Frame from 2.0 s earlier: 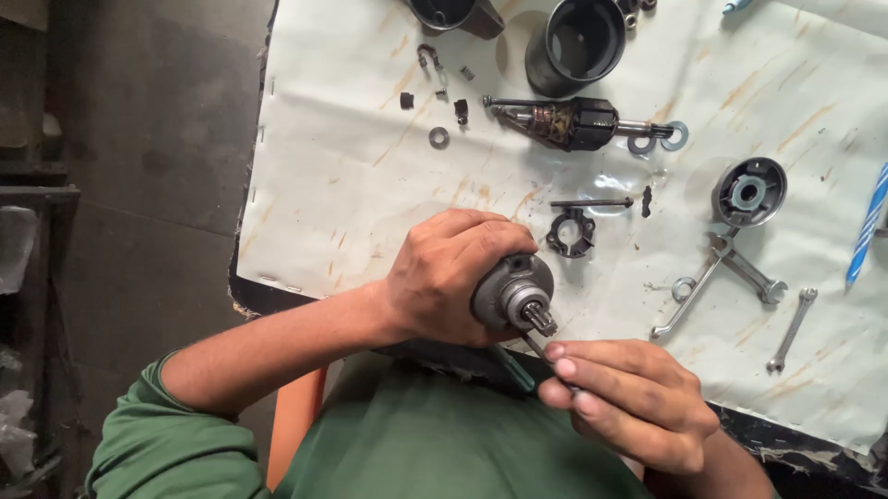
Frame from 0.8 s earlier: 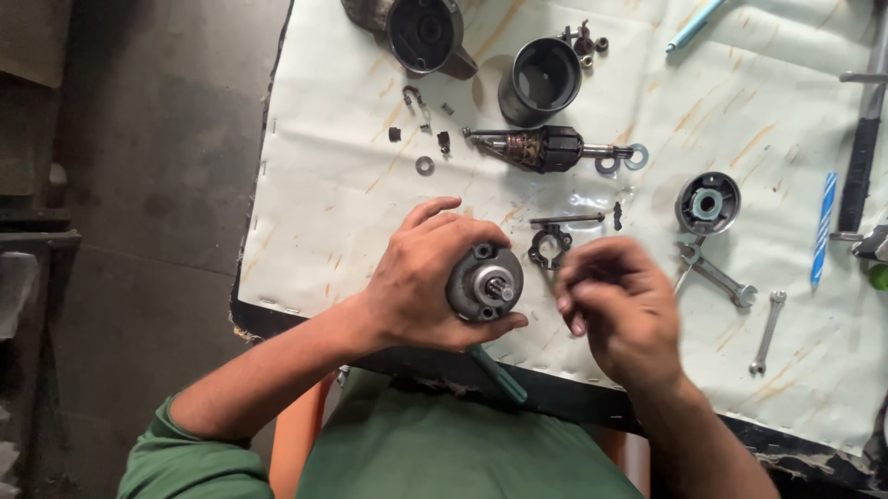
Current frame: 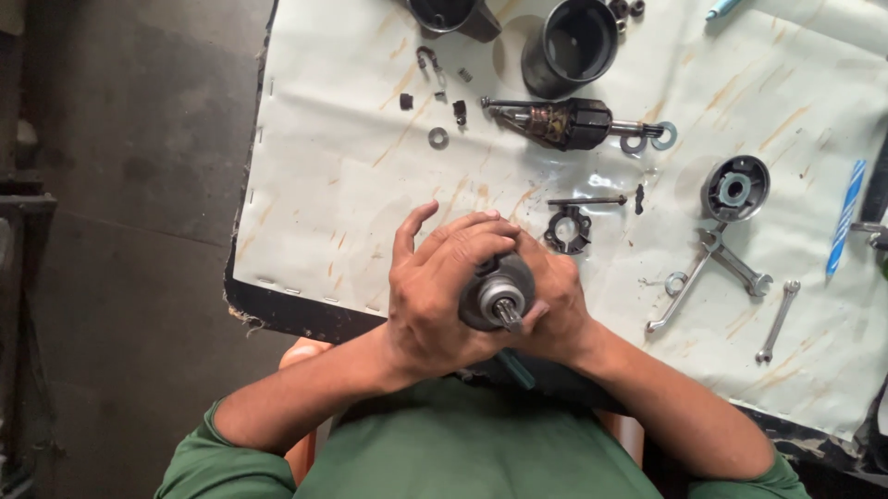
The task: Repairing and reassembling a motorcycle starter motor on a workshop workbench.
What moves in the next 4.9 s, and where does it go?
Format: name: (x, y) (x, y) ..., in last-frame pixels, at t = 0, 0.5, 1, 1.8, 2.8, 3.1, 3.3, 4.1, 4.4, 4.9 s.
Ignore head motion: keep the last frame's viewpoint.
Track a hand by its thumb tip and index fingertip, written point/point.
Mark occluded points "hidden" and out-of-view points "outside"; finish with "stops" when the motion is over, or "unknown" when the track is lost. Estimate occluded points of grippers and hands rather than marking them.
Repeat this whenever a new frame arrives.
starter motor body: (494, 284) (491, 278) (489, 270) (490, 250) (485, 268) (490, 267) (489, 266) (476, 250) (482, 266) (487, 276)
grey metal motor end cap: (497, 294) (490, 291) (491, 290) (503, 283) (478, 334) (475, 320) (483, 323) (524, 323) (515, 317) (503, 301)
left hand: (541, 308)/(504, 245) (550, 298)/(481, 240) (544, 300)/(468, 243) (557, 313)/(482, 243) (499, 415)/(422, 269) (494, 388)/(429, 278) (492, 386)/(438, 290) (543, 368)/(487, 314) (534, 362)/(479, 309) (517, 338)/(473, 299)
right hand: (473, 299)/(501, 224) (473, 282)/(494, 224) (476, 281)/(491, 220) (483, 299)/(498, 221) (478, 290)/(492, 220) (473, 299)/(498, 218) (477, 289)/(496, 216) (483, 287)/(494, 225) (471, 302)/(480, 242) (472, 301)/(494, 225)

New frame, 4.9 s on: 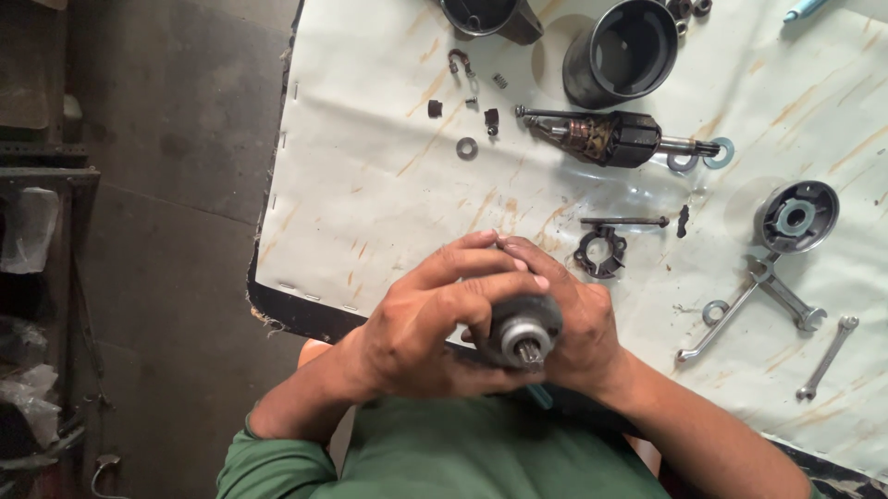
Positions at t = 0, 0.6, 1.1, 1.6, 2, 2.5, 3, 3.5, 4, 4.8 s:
starter motor body: (508, 294) (508, 297) (513, 297) (526, 291) (526, 294) (504, 289) (496, 284) (496, 293) (502, 291) (491, 312)
grey metal motor end cap: (520, 328) (515, 325) (486, 309) (498, 295) (501, 299) (508, 331) (502, 322) (503, 320) (511, 317) (500, 321)
long through bolt: hidden hidden hidden hidden hidden (617, 362) (541, 327) (544, 331) (549, 315) (512, 291)
left hand: (534, 367)/(487, 327) (505, 380)/(529, 284) (466, 365)/(508, 278) (505, 338)/(489, 251) (505, 344)/(508, 246) (518, 366)/(510, 280) (513, 358)/(507, 276) (518, 355)/(498, 270) (544, 361)/(504, 260) (543, 373)/(495, 263)
right hand: (491, 317)/(519, 242) (487, 335)/(522, 247) (481, 333)/(518, 244) (493, 329)/(533, 239) (513, 339)/(540, 254) (638, 355)/(740, 331) (537, 370)/(558, 355) (527, 379)/(551, 337) (652, 233)/(644, 206) (657, 318)/(678, 296)

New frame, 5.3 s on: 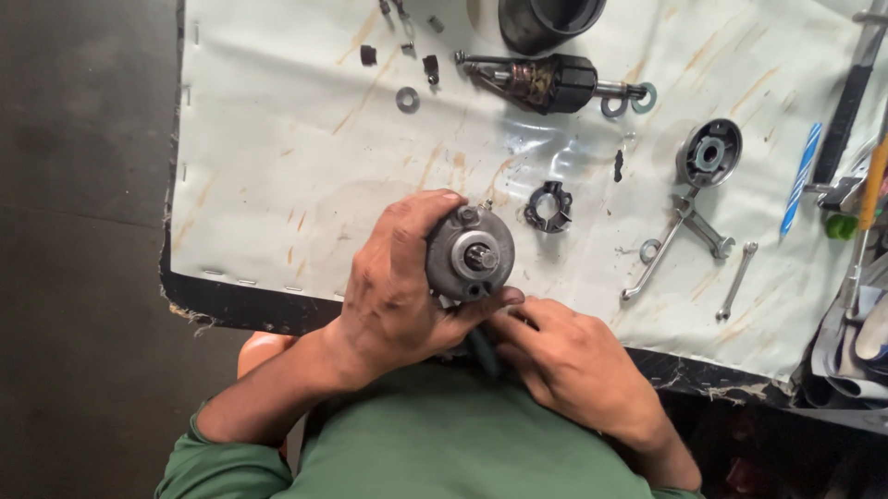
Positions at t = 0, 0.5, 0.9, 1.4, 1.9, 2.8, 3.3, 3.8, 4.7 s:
starter motor body: (462, 255) (460, 267) (456, 267) (458, 266) (465, 264) (452, 268) (447, 265) (492, 247) (492, 249)
grey metal motor end cap: (470, 254) (483, 269) (479, 269) (484, 269) (487, 268) (460, 244) (455, 246) (475, 242) (477, 229)
long through bolt: (469, 218) (481, 231) (477, 236) (485, 236) (483, 235) (427, 221) (421, 221) (436, 221) (446, 214)
long through bolt: hidden (563, 366) (542, 318) (523, 307) (510, 301) (491, 243) (486, 245) (469, 254) (461, 229)
left hand: (513, 298)/(449, 198) (500, 307)/(461, 214) (497, 306)/(456, 218) (499, 310)/(464, 213) (487, 302)/(468, 212) (524, 296)/(442, 211) (518, 311)/(436, 207) (540, 293)/(459, 193) (539, 288)/(464, 192)
right hand: (510, 357)/(487, 311) (540, 364)/(553, 349) (553, 330)/(591, 329) (537, 308)/(558, 309) (503, 322)/(514, 309) (727, 496)/(705, 484) (600, 494)/(513, 410) (511, 324)/(514, 309) (670, 454)/(574, 374)

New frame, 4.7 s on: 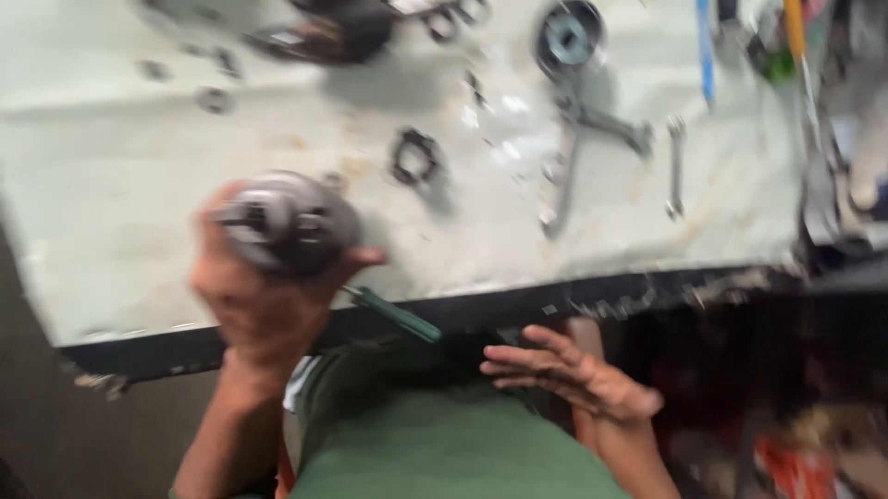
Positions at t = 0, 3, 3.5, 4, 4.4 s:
starter motor body: (305, 236) (280, 201) (285, 179) (311, 177) (363, 192)
grey metal motor end cap: (277, 222) (277, 178) (283, 161) (295, 169) (319, 196)
long through bolt: (229, 218) (221, 158) (228, 144) (249, 167) (264, 184)
long through bolt: (311, 223) (323, 179) (325, 162) (338, 192) (348, 213)
small open-end wrench: (676, 168) (676, 168) (676, 168) (676, 168) (715, 158)
left hand: (374, 259)/(256, 189) (377, 236)/(227, 128) (378, 216)/(238, 115) (392, 220)/(277, 125) (412, 229)/(305, 151)

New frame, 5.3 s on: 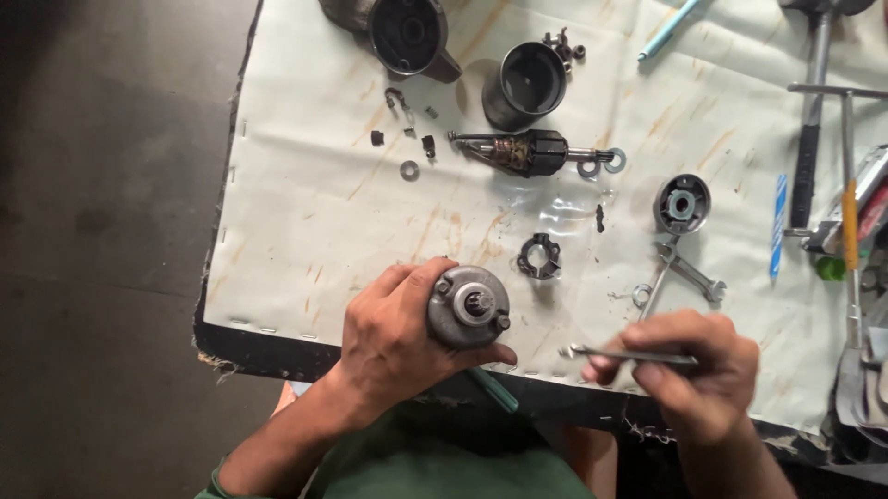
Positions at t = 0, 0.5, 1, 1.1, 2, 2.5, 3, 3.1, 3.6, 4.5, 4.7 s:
grey metal motor end cap: (469, 306) (471, 306) (471, 307) (472, 306) (484, 312) (485, 310) (497, 314) (496, 316) (488, 315) (477, 305) (473, 314)
long through bolt: (443, 287) (446, 287) (449, 288) (449, 286) (467, 297) (471, 295) (486, 299) (486, 301) (474, 295) (456, 285) (456, 290)
long through bolt: (502, 322) (504, 323) (508, 325) (509, 323) (522, 325) (527, 322) (528, 326) (528, 327) (529, 332) (510, 323) (505, 337)
small open-end wrench: (627, 355) (577, 315) (557, 312) (557, 311) (569, 347) (568, 337) (558, 332) (566, 330) (579, 308) (627, 312) (584, 327)
left hand: (509, 356)/(448, 264) (508, 357)/(446, 261) (507, 360)/(451, 261) (508, 358)/(454, 262) (507, 341)/(457, 263) (504, 339)/(457, 263) (503, 338)/(464, 265) (500, 341)/(466, 267) (502, 337)/(460, 267) (501, 324)/(455, 262) (493, 333)/(461, 266)
right hand: (645, 362)/(634, 338) (584, 320)/(579, 298) (580, 315)/(566, 296) (578, 315)/(564, 296) (624, 401)/(576, 332) (605, 393)/(572, 342) (565, 360)/(560, 341) (571, 336)/(572, 333) (572, 287)/(571, 288) (632, 309)/(629, 296) (594, 323)/(596, 303)

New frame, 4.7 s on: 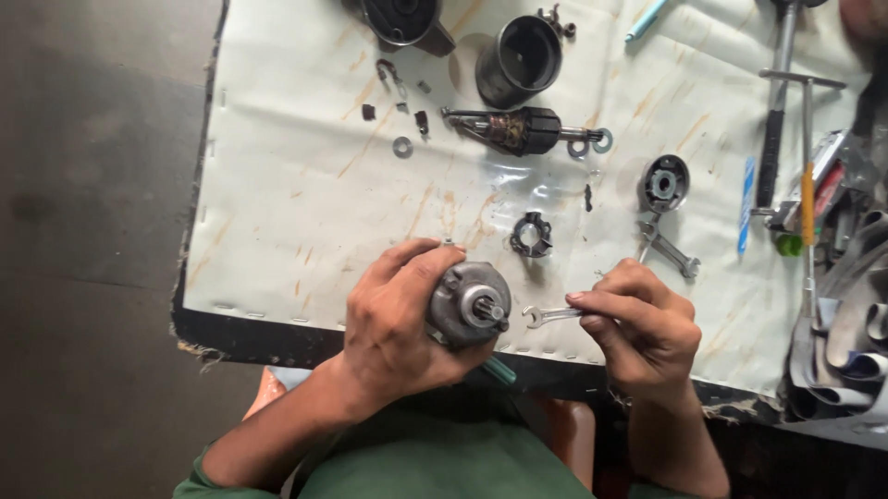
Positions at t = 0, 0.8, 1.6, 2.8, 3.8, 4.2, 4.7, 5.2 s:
starter motor body: (455, 304) (470, 318) (473, 313) (477, 303) (471, 317) (466, 326) (465, 319) (469, 329)
grey metal motor end cap: (470, 304) (502, 330) (506, 326) (509, 316) (507, 323) (502, 335) (504, 326) (507, 339)
long through bolt: (452, 279) (521, 305) (522, 296) (520, 287) (516, 298) (516, 314) (519, 303) (517, 316)
long through bolt: (502, 326) (495, 364) (498, 355) hidden hidden hidden hidden hidden
small open-end wrench: (569, 313) (568, 318) (563, 316) (568, 322) (572, 314) (755, 435) (671, 375) (689, 431)
left hand: (488, 321)/(460, 255) (493, 361)/(510, 287) (495, 351)/(509, 276) (499, 337)/(505, 266) (496, 350)/(497, 270) (495, 355)/(493, 270) (499, 353)/(492, 274) (496, 358)/(496, 282)
right hand: (582, 310)/(586, 291) (620, 322)/(597, 305) (617, 334)/(586, 309) (580, 335)/(560, 332) (622, 336)/(622, 348) (552, 314)/(575, 330) (590, 333)/(606, 348) (576, 323)/(602, 335)

